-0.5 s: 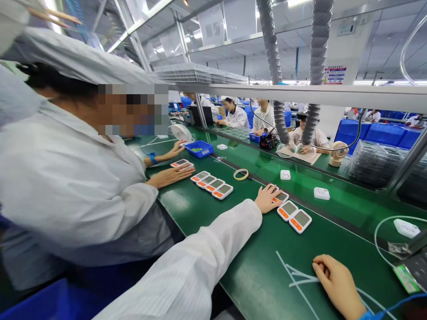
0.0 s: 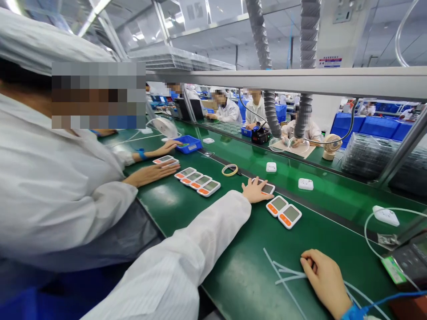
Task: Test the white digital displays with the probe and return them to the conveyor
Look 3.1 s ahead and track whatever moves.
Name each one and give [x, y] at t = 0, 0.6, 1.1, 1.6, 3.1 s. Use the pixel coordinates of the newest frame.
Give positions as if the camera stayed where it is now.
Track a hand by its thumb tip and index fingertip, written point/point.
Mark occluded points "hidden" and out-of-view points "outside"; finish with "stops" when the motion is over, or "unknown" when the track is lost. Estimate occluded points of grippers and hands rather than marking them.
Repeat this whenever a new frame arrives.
pair of white digital displays: [266, 188] [280, 178] [317, 177] [309, 175] hidden
left hand: [274, 196]/[267, 180] [287, 186]/[281, 173] [328, 186]/[319, 176] [306, 201]/[297, 190] unknown

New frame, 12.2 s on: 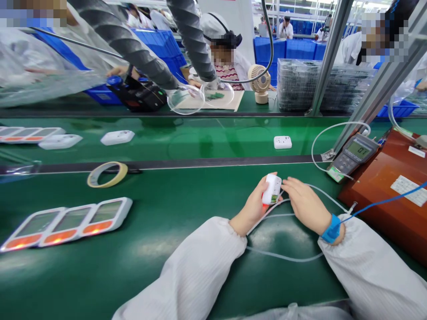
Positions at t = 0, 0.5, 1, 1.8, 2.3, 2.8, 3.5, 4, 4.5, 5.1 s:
white digital display with orange buttons: [272, 189] [269, 183] [279, 185] [276, 196] [276, 196] [278, 199] [278, 199] [276, 198] [281, 190] [282, 187]
translucent probe tube: [314, 188] [315, 187] [320, 188] [327, 196] [324, 193] [324, 194] [324, 193] [324, 193] [320, 192] [320, 187]
left hand: [271, 181]/[275, 174] [268, 176]/[276, 179] [285, 196]/[282, 175] [276, 187]/[284, 179] [277, 187]/[284, 180] [280, 191]/[287, 182] [282, 193]/[287, 182] [280, 193]/[281, 178] [283, 193]/[277, 171] [287, 198]/[275, 172]
right hand: [294, 194]/[281, 185] [288, 192]/[281, 189] [293, 189]/[286, 186] [287, 194]/[283, 197] [287, 195]/[286, 200] [287, 196]/[286, 202] [286, 198]/[286, 204] [286, 196]/[286, 196] [291, 195]/[289, 175] [290, 192]/[288, 174]

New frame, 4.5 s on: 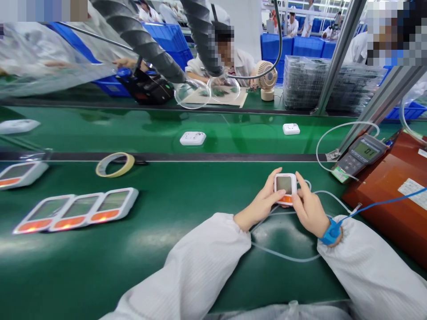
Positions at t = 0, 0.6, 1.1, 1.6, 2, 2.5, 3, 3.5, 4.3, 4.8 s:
white digital display with orange buttons: [285, 188] [286, 185] [285, 185] [285, 184] [285, 184] [286, 185] [285, 185] [285, 185] [306, 172] [306, 172]
white digital display with orange buttons: [113, 204] [113, 204] [113, 204] [113, 204] [113, 204] [113, 204] [113, 204] [113, 204] [113, 204] [132, 199]
translucent probe tube: [324, 192] [339, 182] stops
translucent probe tube: [282, 212] [282, 212] [282, 212] [282, 212] [282, 212] [282, 212] [282, 212] [282, 212] [282, 212] [269, 213]
left hand: [286, 191]/[281, 169] [290, 196]/[279, 170] [291, 195]/[279, 171] [289, 195]/[278, 170] [291, 194]/[279, 171] [291, 195]/[279, 171] [290, 195]/[279, 171] [290, 195]/[279, 171] [277, 189]/[280, 186] [160, 192]/[142, 187]
right hand: [294, 194]/[294, 173] [294, 191]/[292, 173] [293, 191]/[292, 173] [293, 192]/[292, 171] [293, 190]/[291, 173] [293, 190]/[292, 174] [293, 190]/[292, 174] [292, 190]/[291, 174] [297, 194]/[282, 183] [277, 210]/[275, 210]

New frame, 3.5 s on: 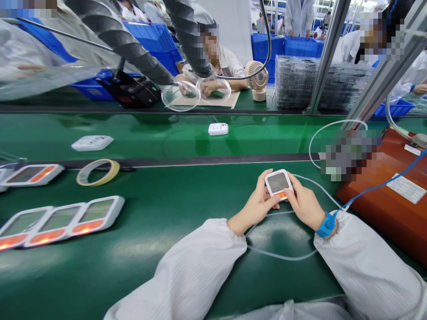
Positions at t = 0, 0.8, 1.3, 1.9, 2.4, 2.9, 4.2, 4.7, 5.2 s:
white digital display with orange buttons: [278, 185] [299, 171] stops
white digital display with orange buttons: [97, 215] [97, 215] [116, 207] [221, 184] [222, 184] [273, 193] [272, 197] stops
translucent probe tube: [280, 212] [280, 212] [260, 214] [260, 192] [263, 196] [290, 179] [285, 182] [284, 190] [284, 191]
left hand: [283, 195]/[272, 171] [270, 190]/[273, 186] [148, 198]/[128, 194] [219, 200]/[218, 191] [227, 193]/[216, 177] [268, 183]/[275, 176] [278, 205]/[278, 182] [278, 198]/[276, 181] [264, 183]/[277, 181]
right hand: [286, 190]/[284, 174] [291, 194]/[275, 183] [271, 210]/[270, 210] [280, 199]/[268, 195] [280, 196]/[273, 195] [287, 188]/[284, 186] [286, 197]/[272, 191] [281, 196]/[280, 199] [281, 196]/[280, 199]

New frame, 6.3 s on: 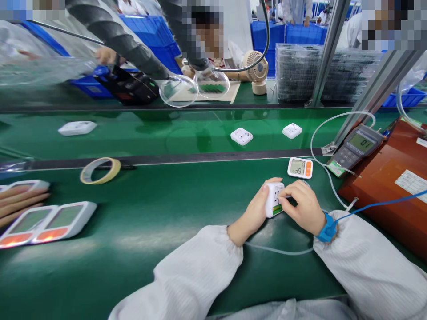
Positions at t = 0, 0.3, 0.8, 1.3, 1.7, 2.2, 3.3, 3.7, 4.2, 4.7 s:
white digital display with orange buttons: [275, 199] [275, 199] [275, 201] [276, 200] [275, 202] [269, 192] [278, 187] stops
translucent probe tube: [282, 194] [304, 183] [304, 182] [305, 183] [306, 184] [310, 183] [314, 187] stops
left hand: [267, 183]/[280, 181] [266, 184]/[280, 181] [268, 185]/[282, 182] [268, 185]/[281, 182] [270, 188]/[281, 184] [273, 186]/[267, 177] [281, 197]/[274, 174] stops
right hand: [281, 197]/[280, 202] [281, 196]/[280, 201] [280, 197]/[280, 203] [280, 198]/[279, 203] [280, 199]/[279, 205] [274, 204]/[275, 179] [284, 192]/[283, 172] stops

